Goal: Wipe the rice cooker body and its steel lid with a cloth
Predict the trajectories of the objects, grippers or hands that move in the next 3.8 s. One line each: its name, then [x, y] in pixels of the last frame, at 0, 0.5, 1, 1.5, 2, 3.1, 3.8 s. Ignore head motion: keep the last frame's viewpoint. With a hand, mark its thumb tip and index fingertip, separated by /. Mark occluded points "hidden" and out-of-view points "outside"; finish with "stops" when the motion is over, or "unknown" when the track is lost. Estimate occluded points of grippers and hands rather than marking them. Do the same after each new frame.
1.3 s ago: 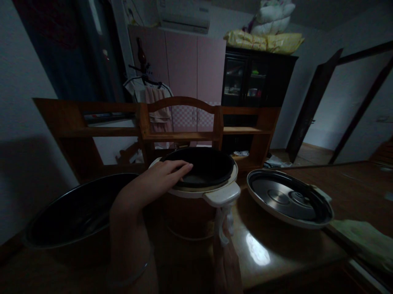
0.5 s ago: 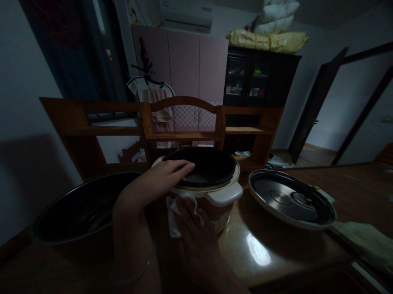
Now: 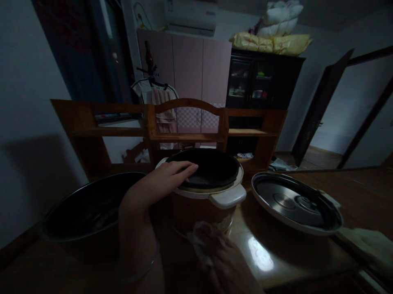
white wiping cloth: [203, 241] [212, 225] [226, 201] [231, 208] [273, 207] [246, 176] [251, 182]

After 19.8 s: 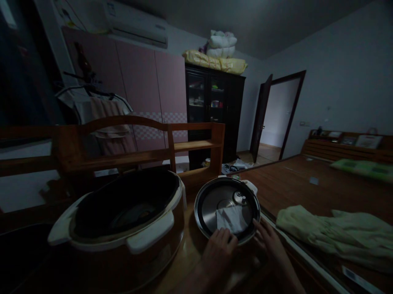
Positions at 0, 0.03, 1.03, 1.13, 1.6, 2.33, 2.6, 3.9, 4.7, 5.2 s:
white wiping cloth: [231, 219] [231, 219] [231, 219] [231, 219] [227, 225] [209, 201] [212, 203] [224, 222] [224, 218] [217, 215]
round steel rice cooker lid: [227, 211] [227, 212] [221, 213] [222, 214] [223, 217] [222, 218] [229, 221] [220, 217] stops
left hand: [237, 250]/[235, 242] [237, 251]/[235, 242] [239, 246]/[236, 236] [238, 247]/[238, 236] [242, 260]/[248, 248] [242, 259]/[248, 246] [243, 261]/[247, 253] [235, 256]/[238, 246] [237, 258]/[240, 244] [238, 258]/[241, 246]
right hand: [256, 227]/[253, 221] [255, 225]/[252, 221] [252, 213]/[248, 214] [256, 213]/[261, 201] [238, 234]/[228, 227] [215, 206]/[204, 198] [220, 210]/[211, 202] [235, 231]/[222, 226] [235, 225]/[221, 210] [228, 221]/[214, 206]

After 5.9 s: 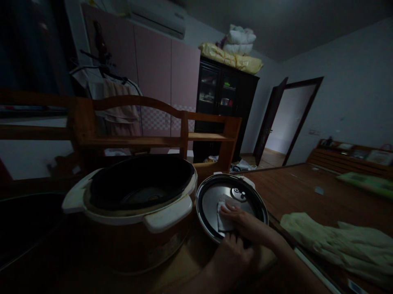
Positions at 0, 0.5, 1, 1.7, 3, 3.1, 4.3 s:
white wiping cloth: [227, 217] [240, 215] [240, 209] stops
right hand: [240, 225]/[218, 212] [248, 227]/[235, 212] [244, 224]/[230, 206] [245, 226]/[230, 215] [246, 225]/[230, 208] stops

